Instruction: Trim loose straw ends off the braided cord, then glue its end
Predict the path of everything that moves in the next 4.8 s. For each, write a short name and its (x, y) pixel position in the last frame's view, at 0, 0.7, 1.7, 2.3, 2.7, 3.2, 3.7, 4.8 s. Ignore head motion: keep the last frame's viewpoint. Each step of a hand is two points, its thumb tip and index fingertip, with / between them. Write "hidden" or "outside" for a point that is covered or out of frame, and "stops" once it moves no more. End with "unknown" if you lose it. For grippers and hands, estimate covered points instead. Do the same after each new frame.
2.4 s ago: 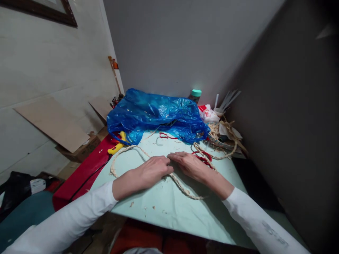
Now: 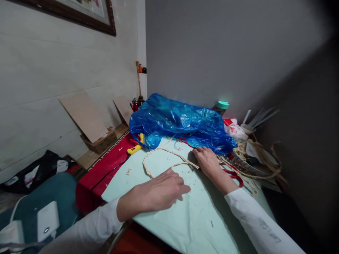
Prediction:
thin straw strand: hidden (177, 157) (167, 187) (167, 188) (167, 186) hidden hidden hidden
left hand: (180, 195)/(183, 196) (131, 145)/(134, 147) (123, 162)/(126, 158) (121, 165)/(126, 158) (127, 164)/(131, 156) (168, 175)/(186, 164) (164, 175)/(181, 171) unknown
right hand: (192, 158)/(193, 152) (178, 158)/(178, 161) (168, 184)/(168, 190) (168, 186)/(167, 191) (170, 184)/(169, 188) (180, 186)/(177, 183) (179, 182)/(176, 176) (182, 182)/(180, 176)

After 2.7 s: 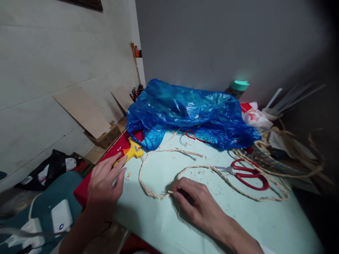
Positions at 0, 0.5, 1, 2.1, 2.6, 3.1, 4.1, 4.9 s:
short braided straw piece: hidden hidden hidden hidden hidden hidden (278, 135) (287, 133)
left hand: (125, 169)/(129, 159) (174, 184)/(197, 173) (169, 183)/(190, 180) unknown
right hand: (177, 193)/(176, 199) (189, 196)/(185, 193) (188, 192)/(184, 186) (192, 189)/(188, 182) (291, 140)/(296, 135) (281, 141)/(286, 136) (286, 135)/(290, 130) (289, 132)/(289, 127)

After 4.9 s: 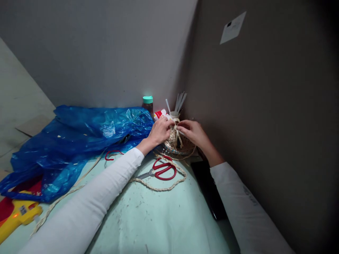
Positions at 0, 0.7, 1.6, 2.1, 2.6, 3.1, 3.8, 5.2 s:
short braided straw piece: (176, 128) (171, 124) (163, 110) (162, 114) (150, 122) (124, 168) (113, 184) (109, 189)
flat straw husk end: hidden hidden hidden (178, 118) (171, 124) hidden hidden (124, 227)
left hand: (175, 129)/(174, 123) (158, 115)/(158, 112) (152, 109)/(152, 107) (138, 106)/(141, 104) (135, 123)/(134, 120) (115, 181)/(119, 180) (115, 194)/(114, 196) (109, 184)/(112, 187)
right hand: (175, 128)/(177, 124) (182, 130)/(184, 127) (169, 119)/(169, 114) (176, 120)/(177, 118) (173, 126)/(171, 122) (134, 166)/(133, 166) (127, 191)/(120, 188) (124, 202)/(119, 204)

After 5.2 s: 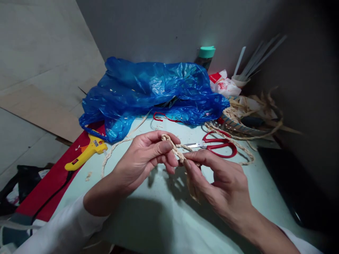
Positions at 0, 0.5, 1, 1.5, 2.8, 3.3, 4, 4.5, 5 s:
red-handled scissors: (212, 145) (212, 145) (212, 145) (212, 145) (209, 136) (208, 149) (194, 168) (195, 172) (194, 169)
short braided straw piece: (173, 146) (173, 150) (172, 148) (177, 153) (159, 136) (154, 133) (166, 156) (168, 157) (169, 158)
flat straw husk end: (193, 189) (193, 201) (203, 199) hidden (177, 120) (164, 115) (187, 132) (183, 135) (181, 132)
left hand: (175, 140)/(179, 144) (190, 154)/(187, 159) (189, 157)/(186, 157) (176, 155)/(179, 162) (163, 132)/(163, 142) (158, 128)/(159, 135) (169, 147)/(172, 152) (171, 147)/(168, 157) (175, 149)/(172, 160)
right hand: (188, 164)/(184, 164) (184, 164)/(176, 169) (184, 158)/(184, 174) (187, 160)/(181, 163) (219, 140)/(212, 129) (196, 159)/(195, 141) (179, 170)/(182, 162) (184, 168)/(189, 175) (183, 165)/(192, 173)

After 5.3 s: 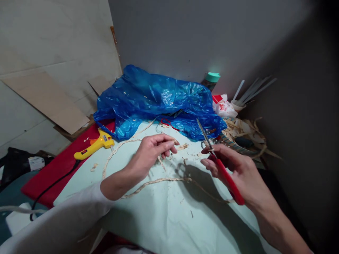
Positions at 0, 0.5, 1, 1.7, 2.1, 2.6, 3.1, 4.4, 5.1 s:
red-handled scissors: (218, 164) (194, 181) (190, 188) (183, 198) stops
short braided straw piece: (164, 154) (146, 133) (150, 135) (152, 139) (148, 134) (147, 134) (146, 131) (149, 135) (149, 137)
flat straw husk end: (183, 147) (183, 147) (183, 147) (178, 151) (127, 211) hidden hidden hidden hidden
left hand: (177, 142)/(179, 145) (156, 121)/(156, 123) (161, 123)/(160, 124) (165, 130)/(164, 129) (159, 125)/(158, 124) (159, 124)/(158, 123) (153, 121)/(155, 124) (159, 126)/(159, 128) (162, 126)/(161, 126)
right hand: (201, 162)/(204, 160) (197, 196)/(188, 190) unknown

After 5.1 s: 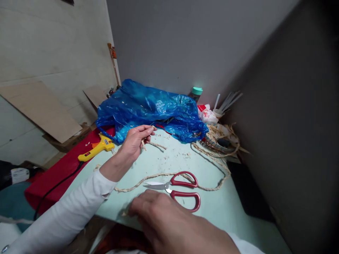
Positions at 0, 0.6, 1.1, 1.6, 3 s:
short braided straw piece: (147, 138) (172, 170) (181, 174) (178, 148) (192, 143)
left hand: (157, 129)/(156, 130) (188, 151)/(188, 153) (196, 150)/(196, 153) (191, 134)/(190, 136) (201, 142)/(199, 143)
right hand: (146, 232)/(137, 231) (177, 162)/(175, 157) (183, 158)/(185, 164) (181, 152)/(179, 145) (223, 141)/(225, 139)

